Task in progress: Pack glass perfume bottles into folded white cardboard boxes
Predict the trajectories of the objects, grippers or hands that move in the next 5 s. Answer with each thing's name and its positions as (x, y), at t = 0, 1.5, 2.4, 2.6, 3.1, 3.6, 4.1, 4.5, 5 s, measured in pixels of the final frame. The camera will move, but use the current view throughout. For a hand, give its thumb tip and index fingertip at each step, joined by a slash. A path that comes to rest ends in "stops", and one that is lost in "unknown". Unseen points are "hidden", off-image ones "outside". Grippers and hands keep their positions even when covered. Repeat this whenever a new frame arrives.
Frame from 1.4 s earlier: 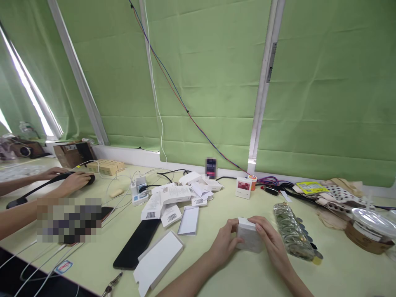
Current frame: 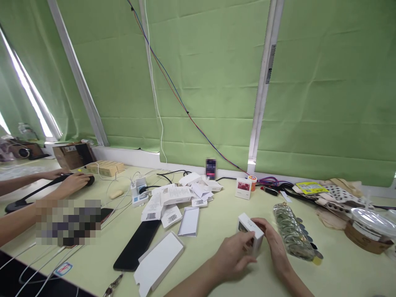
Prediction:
white box with yellow flower picture: (250, 233) (245, 232) (239, 231) (239, 229) (242, 225) (241, 215) (242, 192) stops
left hand: (255, 263)/(254, 235) (239, 265)/(232, 209) (238, 238)/(232, 213) (237, 236)/(232, 214) (231, 232)/(236, 209) (232, 228)/(220, 202) (232, 231)/(224, 207) (232, 234)/(227, 210) (233, 234)/(240, 228)
right hand: (265, 227)/(252, 222) (244, 252)/(255, 210) unknown

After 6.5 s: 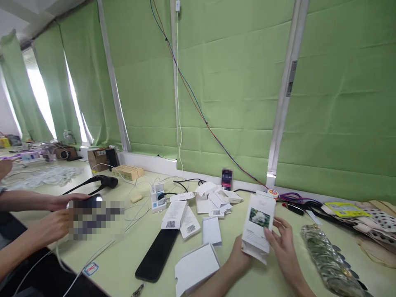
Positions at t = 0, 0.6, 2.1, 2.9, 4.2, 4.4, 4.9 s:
white box with green flower picture: (258, 226) (264, 236) (264, 233) (264, 230) (269, 237) (269, 237) (265, 236)
right hand: (265, 230)/(272, 220) (272, 240)/(273, 224) (276, 239)/(270, 226) (277, 247)/(268, 227) (282, 238)/(271, 223) (280, 239)/(270, 223) (275, 240)/(268, 223)

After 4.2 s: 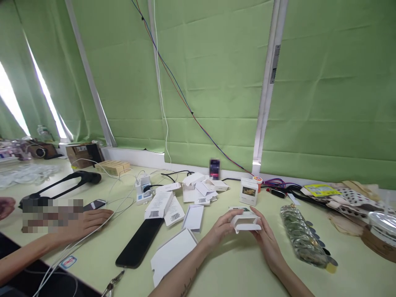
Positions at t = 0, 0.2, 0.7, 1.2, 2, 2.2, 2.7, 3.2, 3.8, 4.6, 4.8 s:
white box with green flower picture: (245, 219) (245, 219) (242, 219) (239, 220) (239, 217) (240, 215) (241, 213) stops
left hand: (237, 226)/(243, 213) (237, 222)/(243, 212) (236, 219)/(240, 210) (234, 217)/(239, 209) (234, 216)/(240, 211) (234, 217)/(241, 213) (235, 218)/(244, 215) (235, 219)/(244, 214) (236, 223)/(244, 216) (243, 230)/(244, 217) (242, 228)/(243, 218)
right hand: (259, 220)/(251, 207) (257, 221)/(250, 207) (253, 222)/(248, 207) (250, 225)/(247, 208) (249, 230)/(247, 207) (251, 227)/(245, 210) (251, 225)/(243, 217) stops

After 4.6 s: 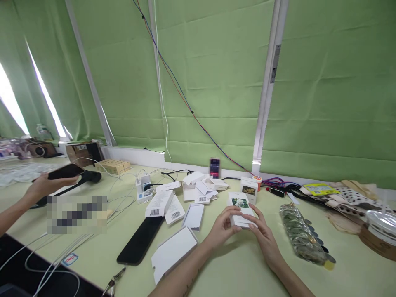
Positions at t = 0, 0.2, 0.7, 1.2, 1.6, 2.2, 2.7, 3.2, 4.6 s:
white box with green flower picture: (242, 210) (242, 210) (241, 210) (242, 210) (242, 209) (246, 217) (244, 219) (245, 221) (243, 223)
left hand: (243, 229)/(244, 215) (242, 226)/(242, 217) (241, 224)/(242, 221) (240, 221)/(242, 221) (242, 225)/(241, 222) (238, 226)/(239, 213) (241, 223)/(239, 210) (247, 236)/(247, 217) (236, 225)/(236, 204)
right hand: (251, 223)/(243, 216) (251, 223)/(242, 216) (250, 223)/(242, 216) (251, 223)/(242, 216) (249, 225)/(242, 215) (247, 224)/(249, 210) (252, 221)/(247, 212) (252, 225)/(250, 209) (252, 225)/(252, 211)

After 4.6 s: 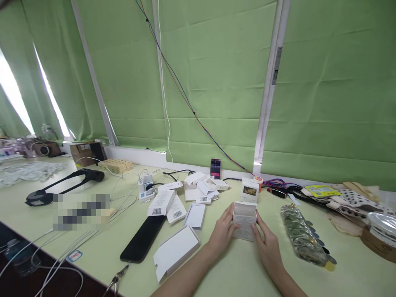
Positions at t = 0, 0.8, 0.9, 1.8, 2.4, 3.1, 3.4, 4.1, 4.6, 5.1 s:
plain white cardboard insert: (176, 252) (176, 252) (176, 252) (176, 252) (176, 252) (196, 255) (210, 269) (220, 244) (204, 260) (204, 260)
left hand: (238, 225)/(238, 204) (242, 229)/(245, 209) (240, 228)/(242, 205) (246, 227)/(238, 203) (222, 219)/(215, 199) (190, 280)/(195, 231) outside/(212, 241) (211, 235)/(208, 222) unknown
right hand: (253, 225)/(254, 211) (258, 224)/(256, 212) (258, 223)/(257, 209) (251, 224)/(259, 208) (267, 226)/(272, 213) (239, 246)/(230, 246) (235, 243)/(224, 238) (237, 239)/(227, 249) (233, 243)/(224, 238) (231, 244)/(225, 238)

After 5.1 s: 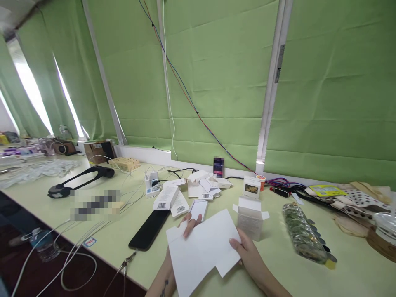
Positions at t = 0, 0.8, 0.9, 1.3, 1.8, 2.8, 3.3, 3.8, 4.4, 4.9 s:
plain white cardboard insert: (204, 250) (219, 235) (219, 236) (218, 237) (222, 241) (263, 208) (259, 211) (258, 213) (247, 215) (248, 216)
left hand: (187, 219)/(193, 226) (213, 239)/(218, 226) (213, 238)/(218, 227) (211, 237)/(217, 227) (217, 244)/(222, 230) (236, 207)/(233, 199) (242, 227)/(240, 214) (244, 226)/(241, 215) (241, 223)/(239, 210) (241, 222)/(241, 215)
right hand: (229, 237)/(224, 232) (232, 236)/(230, 218) unknown

